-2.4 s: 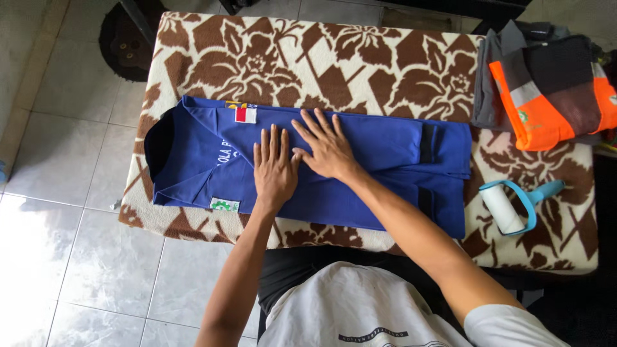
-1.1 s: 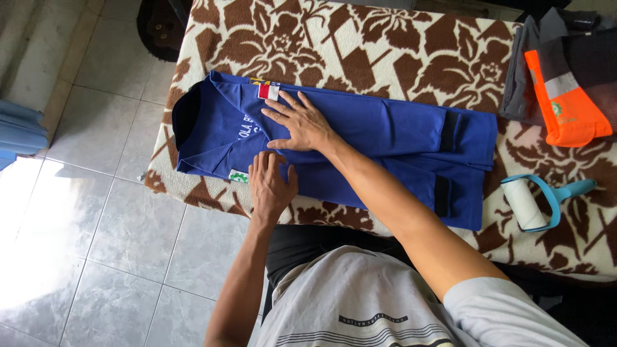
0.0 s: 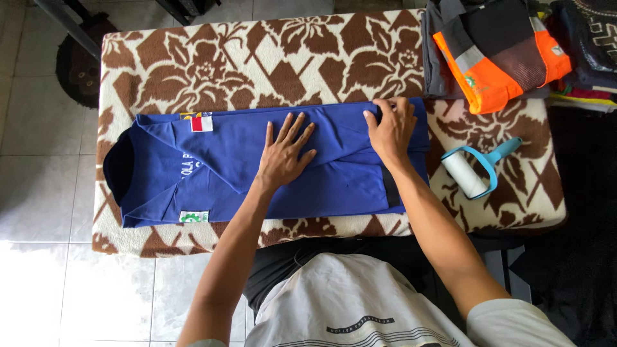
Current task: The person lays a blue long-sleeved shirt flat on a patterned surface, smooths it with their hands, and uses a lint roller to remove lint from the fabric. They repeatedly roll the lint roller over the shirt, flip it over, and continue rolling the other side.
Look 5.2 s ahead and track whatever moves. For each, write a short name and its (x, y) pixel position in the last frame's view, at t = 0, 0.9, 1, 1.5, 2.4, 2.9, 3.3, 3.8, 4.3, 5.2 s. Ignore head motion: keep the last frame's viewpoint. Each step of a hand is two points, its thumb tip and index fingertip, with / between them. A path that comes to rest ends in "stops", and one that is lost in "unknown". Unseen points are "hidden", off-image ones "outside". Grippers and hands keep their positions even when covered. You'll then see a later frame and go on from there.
light blue lint roller: (477, 169) (477, 169) (477, 169) (479, 165) (210, 128) (236, 127) (163, 134) (159, 127) (240, 124) (300, 123)
left hand: (315, 152)/(312, 123) (319, 156)/(312, 119) (321, 155)/(313, 118) (382, 172)/(378, 135) (217, 170)/(163, 126) (175, 153)/(147, 120) (117, 130)/(128, 113) (118, 125)/(137, 112) (168, 133)/(138, 112) (193, 148)/(162, 115)
right hand: (365, 114)/(376, 103) (351, 125)/(358, 97) (376, 117)/(381, 90) (511, 162)/(496, 145) (222, 126)/(230, 116) (246, 126)/(252, 116) (166, 134)/(179, 125) (161, 127)/(179, 122) (251, 122)/(261, 116) (312, 124)/(315, 114)

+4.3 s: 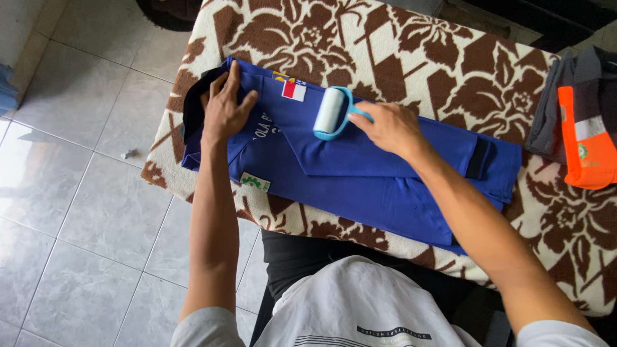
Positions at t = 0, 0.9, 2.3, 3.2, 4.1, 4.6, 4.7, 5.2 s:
light blue lint roller: (338, 113) (392, 131) (329, 112) (365, 126) (399, 134) (511, 165) (533, 168) (385, 134)
left hand: (257, 96)/(233, 64) (268, 117)/(249, 74) (307, 117)/(310, 93) (316, 127)/(306, 103) (321, 135)/(308, 101) (322, 136)/(308, 102) (322, 136)/(309, 102) (318, 135)/(312, 106)
right hand: (351, 115)/(358, 112) (404, 137)/(405, 127) (342, 115)/(346, 108) (375, 129)/(380, 126) (407, 136)/(413, 128) (525, 171)/(530, 164) (541, 172)/(549, 168) (393, 138)/(403, 130)

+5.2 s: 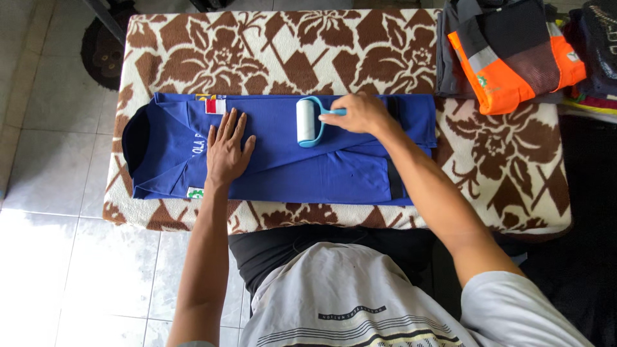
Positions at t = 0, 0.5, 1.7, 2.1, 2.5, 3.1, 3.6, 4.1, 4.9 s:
light blue lint roller: (314, 120) (433, 104) (275, 137) (282, 130) (242, 147) (247, 143) (305, 111) (274, 140) (279, 148)
left hand: (253, 138)/(241, 114) (257, 147)/(238, 117) (257, 178)/(203, 127) (256, 178)/(203, 127) (254, 177)/(210, 126) (254, 178)/(211, 125) (254, 178)/(211, 128) (232, 158)/(210, 131) (245, 176)/(213, 131)
right hand: (322, 122)/(334, 112) (440, 108)/(456, 101) (281, 137)/(297, 128) (288, 130)/(298, 115) (247, 143)/(255, 127) (254, 140)/(263, 125) (313, 109)/(321, 94) (285, 141)/(296, 132) (288, 151)/(298, 138)

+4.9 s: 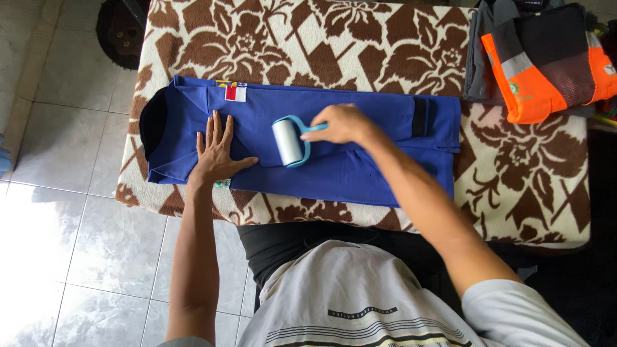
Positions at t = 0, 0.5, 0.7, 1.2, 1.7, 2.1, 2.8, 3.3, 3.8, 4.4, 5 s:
light blue lint roller: (294, 139) (302, 136) (278, 145) (364, 126) (301, 139) (389, 121) (427, 116) (323, 103) (401, 104) (288, 98) (432, 100)
right hand: (304, 142)/(314, 129) (311, 139)/(322, 128) (287, 148)/(299, 137) (377, 129)/(387, 119) (311, 142)/(322, 131) (400, 124)/(413, 114) (441, 119)/(457, 105) (331, 107)/(346, 100) (415, 109)/(427, 101) (294, 100)/(310, 94) (440, 102)/(460, 91)

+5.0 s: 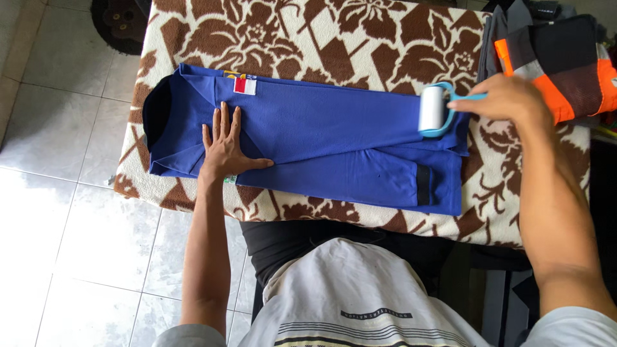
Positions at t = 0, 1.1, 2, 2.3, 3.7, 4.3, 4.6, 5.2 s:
light blue lint roller: (441, 108) (273, 101) (219, 83) (252, 101) (232, 93) (315, 110) (272, 97) (395, 102)
left hand: (272, 168)/(233, 108) (273, 168)/(228, 111) (286, 186)/(267, 158) (288, 184)/(266, 155) (203, 97)/(200, 85) (234, 96)/(207, 81) (241, 100)/(228, 77) (245, 104)/(226, 80)
right hand: (450, 111)/(468, 101) (277, 102)/(298, 90) (231, 92)/(235, 80) (265, 111)/(271, 101) (244, 99)/(251, 91) (330, 109)/(333, 106) (286, 92)/(291, 90) (412, 99)/(417, 93)

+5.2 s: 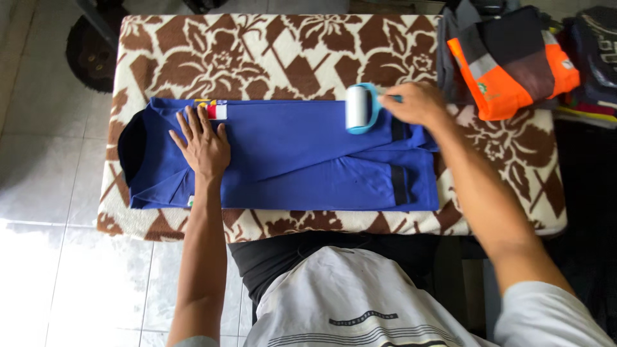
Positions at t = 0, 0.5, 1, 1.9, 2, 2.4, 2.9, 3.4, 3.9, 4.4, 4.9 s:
light blue lint roller: (366, 107) (309, 115) (416, 101) (415, 124) (414, 115) (288, 120) (419, 107) (290, 143) (465, 110) (421, 109) (499, 137)
left hand: (221, 127)/(199, 106) (259, 135)/(240, 111) (258, 134)/(242, 112) (254, 134)/(241, 114) (254, 134)/(240, 113) (255, 136)/(243, 119) (257, 140)/(242, 120) (257, 141)/(240, 117) (264, 137)/(247, 113) (365, 139)/(367, 110) (415, 138)/(418, 111)
right hand: (382, 103)/(386, 96) (318, 110)/(327, 110) (427, 95)/(437, 93) (423, 120)/(435, 113) (425, 108)/(440, 106) (295, 113)/(307, 111) (429, 100)/(443, 102) (298, 137)/(311, 134) (484, 110)/(497, 117) (434, 106)/(450, 101) (517, 137)/(525, 144)

